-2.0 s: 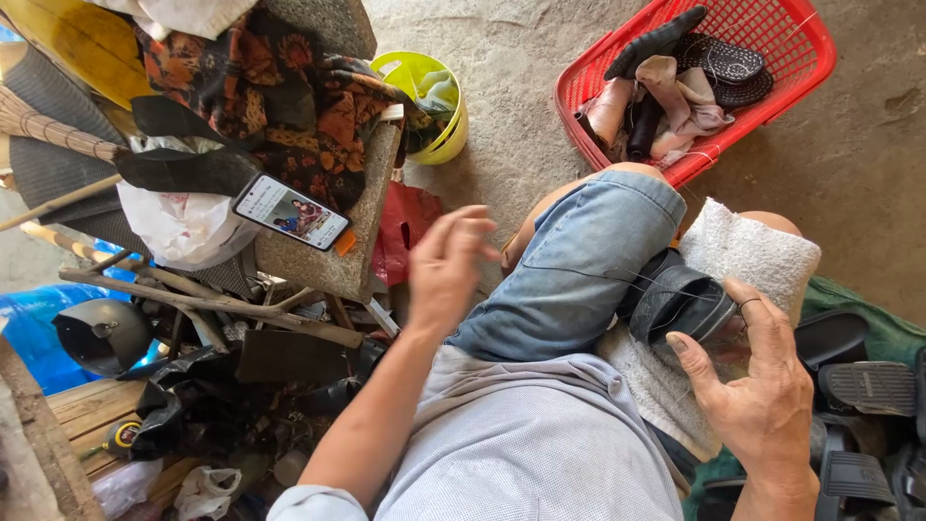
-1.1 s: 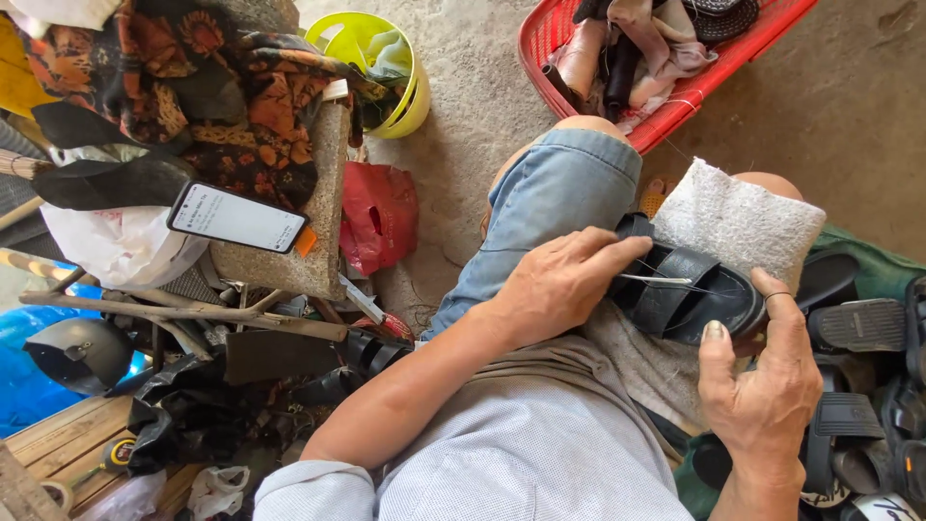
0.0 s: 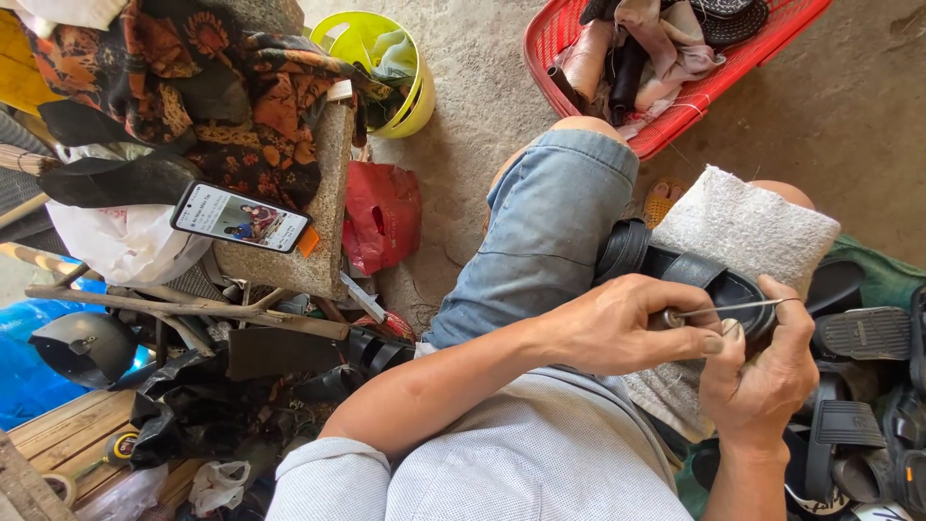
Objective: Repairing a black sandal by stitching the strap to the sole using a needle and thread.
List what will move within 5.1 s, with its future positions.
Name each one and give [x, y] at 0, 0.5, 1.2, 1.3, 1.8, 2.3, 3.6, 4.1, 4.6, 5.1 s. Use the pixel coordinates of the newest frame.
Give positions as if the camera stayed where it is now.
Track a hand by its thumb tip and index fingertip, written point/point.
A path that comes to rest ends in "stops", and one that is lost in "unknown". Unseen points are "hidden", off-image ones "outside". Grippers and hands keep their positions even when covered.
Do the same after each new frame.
black strap sandal: [687, 278] [693, 307] [688, 283] [685, 280] [680, 320] [683, 318] [672, 310] [664, 307] [688, 313] [693, 314]
stitching awl with wooden handle: [686, 314] [668, 254] [718, 338] [717, 339] [661, 294] [652, 282] [672, 458] [650, 340] [658, 391] [679, 345]
thin dark sewing thread: [752, 304] [751, 300] [779, 309] [777, 309] [747, 308] [717, 308] [717, 319] [711, 315] [725, 340] [704, 336]
left hand: [708, 348]/[705, 351] [659, 251]/[665, 222] [695, 324]/[694, 312] [692, 339]/[703, 325] [672, 303]/[691, 292] [676, 285]/[688, 278] [690, 411]/[666, 421] [653, 306]/[673, 295] [657, 339]/[710, 308] [686, 298]/[724, 284]
right hand: [737, 328]/[771, 282] [733, 331]/[769, 288] [727, 332]/[766, 288] [726, 329]/[765, 288] [713, 353]/[752, 307] [695, 363]/[754, 308] [726, 344]/[749, 307] [700, 347]/[750, 297] [777, 354]/[774, 373] [782, 365]/[785, 369]

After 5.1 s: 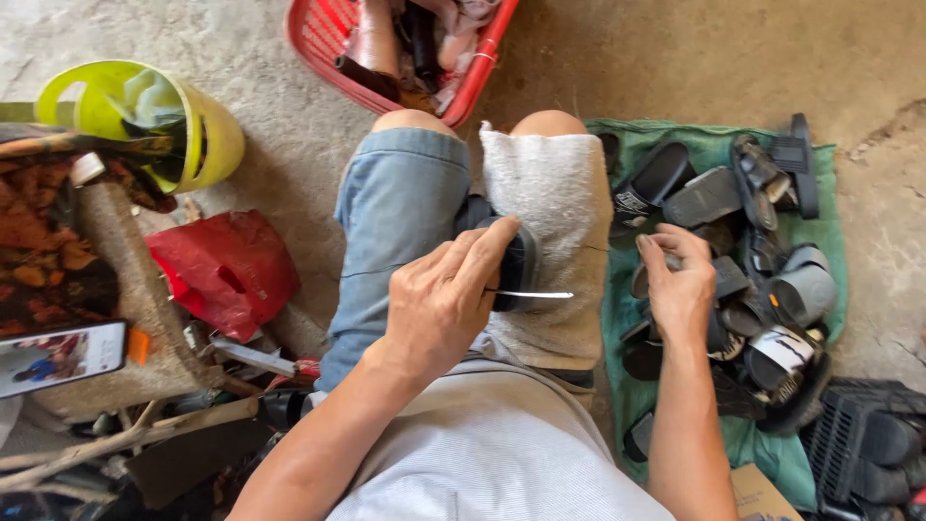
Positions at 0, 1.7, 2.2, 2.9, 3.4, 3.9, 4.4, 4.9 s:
black strap sandal: [506, 258] [523, 249] [511, 241] [515, 241] [523, 244] [565, 262] [539, 239] [538, 238]
stitching awl with wooden handle: [506, 292] [525, 285] [525, 294] [567, 300] [556, 309] [557, 246] [588, 249] [589, 248]
thin dark sewing thread: [579, 246] [600, 256] [644, 229] hidden hidden hidden hidden hidden
left hand: [495, 244]/[518, 217] [509, 268]/[512, 245] [520, 283]/[526, 259] [552, 303]/[571, 268] [561, 294]/[590, 273] [538, 273]/[558, 234] [536, 280]/[583, 242] [536, 279]/[582, 239]
right hand: [645, 243]/[651, 244] [616, 243]/[611, 274] [721, 224]/[720, 254] [617, 297]/[644, 225] [564, 295]/[584, 313] [624, 272]/[621, 280] [609, 260]/[603, 262] [607, 262]/[600, 260]

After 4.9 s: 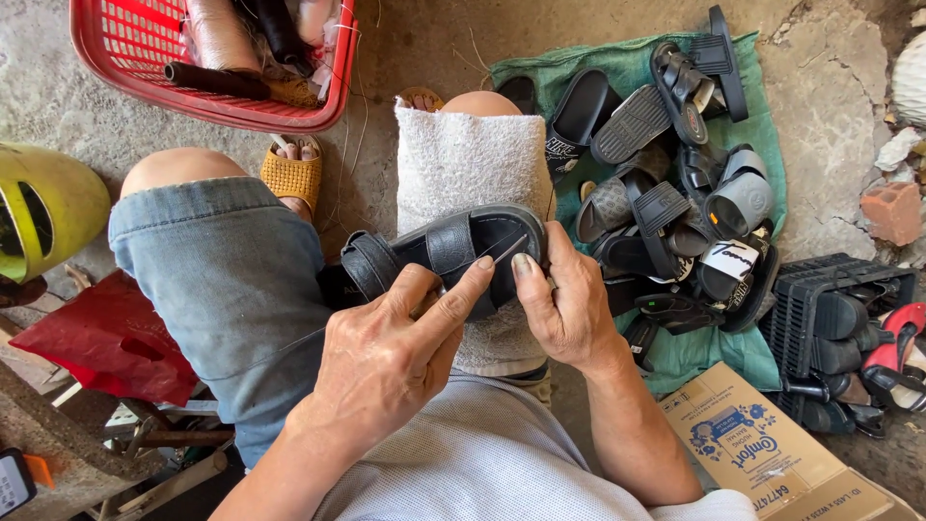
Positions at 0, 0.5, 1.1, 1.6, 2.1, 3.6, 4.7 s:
black strap sandal: [441, 256] [426, 263] [416, 276] [384, 313] [388, 308] [424, 291] [420, 287]
stitching awl with wooden handle: [495, 262] [478, 269] [424, 261] [318, 288] [330, 285] hidden [293, 309]
thin dark sewing thread: hidden hidden hidden [485, 242] [490, 246] hidden [374, 270]
left hand: [449, 310]/[481, 259] [423, 328]/[463, 264] [377, 316]/[423, 253] [304, 319]/[337, 285] [318, 310]/[348, 280] [390, 286]/[383, 270] [342, 317]/[289, 322]
right hand: [523, 263]/[516, 260] [502, 271]/[512, 271] [447, 270]/[462, 262] [490, 306]/[480, 277] [578, 215]/[583, 190] [505, 238]/[421, 212] [452, 315]/[438, 224]

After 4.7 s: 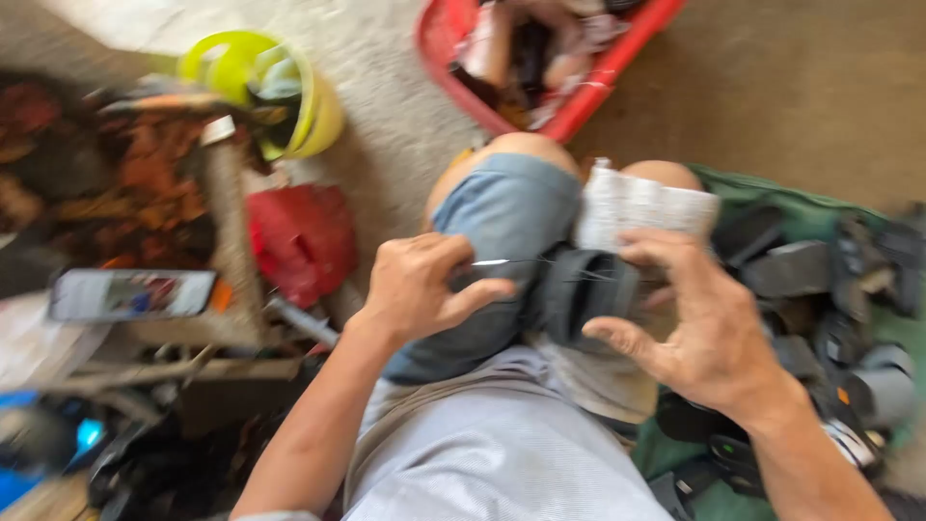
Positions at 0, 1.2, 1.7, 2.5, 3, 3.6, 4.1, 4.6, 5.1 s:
black strap sandal: [586, 295] [583, 291] [582, 288] [581, 297] [590, 293] [585, 291] [589, 290] [601, 303] [673, 350]
stitching awl with wooden handle: [475, 265] [539, 316] [594, 364] [236, 247] [575, 329] [591, 378] [597, 377] [590, 315] [459, 271]
thin dark sewing thread: [557, 265] [595, 280] [596, 294] [318, 233] [589, 275] [666, 294] [572, 238] stops
left hand: [511, 289]/[463, 273] [549, 320]/[563, 296] [612, 344]/[598, 336] [257, 250]/[235, 232] [583, 292]/[587, 293] [593, 337]/[640, 317] [586, 343]/[644, 311] [565, 303]/[607, 273] [459, 300]/[472, 257]
right hand: [602, 330]/[629, 254] [621, 320]/[646, 257] [635, 299]/[622, 315] [626, 309]/[631, 327] [616, 312]/[624, 326] [775, 292]/[757, 325] [612, 349]/[652, 306] [621, 324]/[631, 340] [821, 326]/[785, 307]

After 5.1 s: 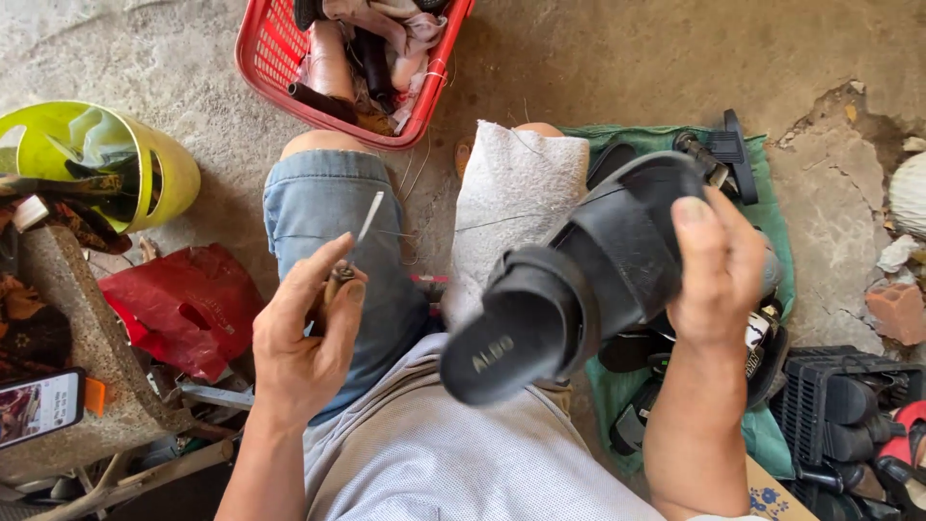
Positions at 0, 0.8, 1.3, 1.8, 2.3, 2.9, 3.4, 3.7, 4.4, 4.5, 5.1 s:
black strap sandal: [576, 278] [526, 279] [526, 272] [528, 272] [496, 222] [454, 218] [446, 227] [446, 221] [453, 203] [443, 196] [443, 191]
stitching awl with wooden handle: [347, 260] [538, 218] [539, 217] [539, 216] [497, 177] [454, 179] [415, 189] [416, 176] [414, 183] [413, 184] [410, 193]
thin dark sewing thread: [485, 224] [485, 224] [485, 224] [485, 224] [485, 224] [485, 224] [482, 167] hidden hidden hidden hidden
left hand: [359, 289]/[354, 242] [495, 256]/[529, 217] [493, 258]/[527, 219] [492, 257]/[529, 215] [443, 229]/[491, 177] [404, 214]/[452, 170] [387, 210]/[422, 176] [397, 190]/[420, 169] [423, 192]/[417, 180] [423, 189]/[411, 186] [414, 196]/[400, 197]
right hand: [683, 213]/[655, 208] [570, 222]/[568, 248] [559, 228]/[556, 238] [561, 228]/[556, 238] [522, 198]/[533, 205] [473, 201]/[486, 182] [525, 189]/[529, 167] [669, 201]/[664, 197] [451, 206]/[468, 147] [444, 209]/[468, 154] [452, 212]/[474, 160]

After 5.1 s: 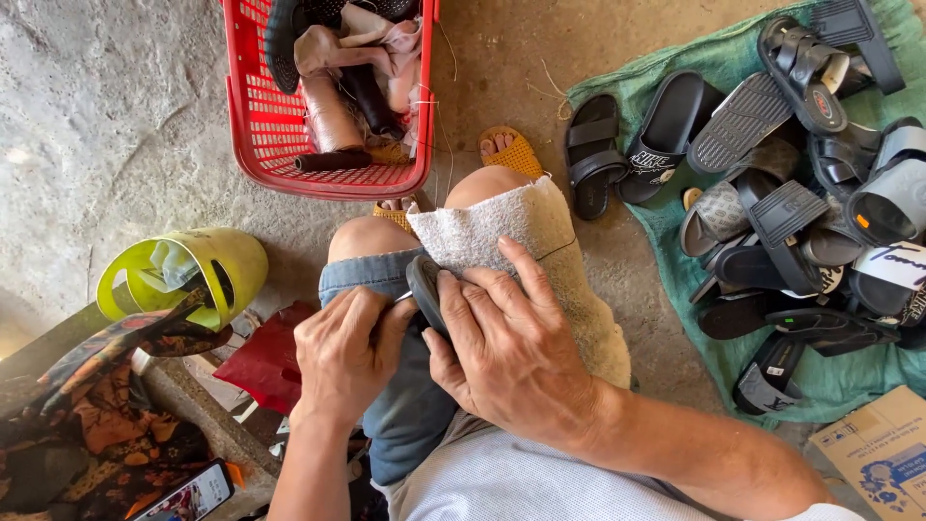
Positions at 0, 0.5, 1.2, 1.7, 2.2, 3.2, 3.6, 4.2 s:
black strap sandal: [428, 294] [442, 295] [452, 343] [452, 362] [460, 364] [459, 341] [459, 341] [472, 339]
stitching awl with wooden handle: [399, 300] [422, 291] [387, 311] hidden hidden [376, 355] [378, 348] [430, 385]
thin dark sewing thread: hidden hidden hidden hidden hidden [487, 240] [488, 269] hidden
left hand: [405, 300]/[390, 309] [397, 329]/[422, 299] [383, 319]/[398, 300] [406, 315]/[416, 303] [421, 324]/[408, 328] [418, 359]/[389, 357] [413, 341]/[397, 329] [438, 374]/[431, 402]
right hand: [432, 333]/[440, 268] [452, 331]/[464, 275] [500, 312]/[485, 304] [459, 283]/[428, 279] [462, 281]/[403, 293] [518, 217]/[556, 250] [593, 269]/[628, 304] [465, 312]/[479, 289]

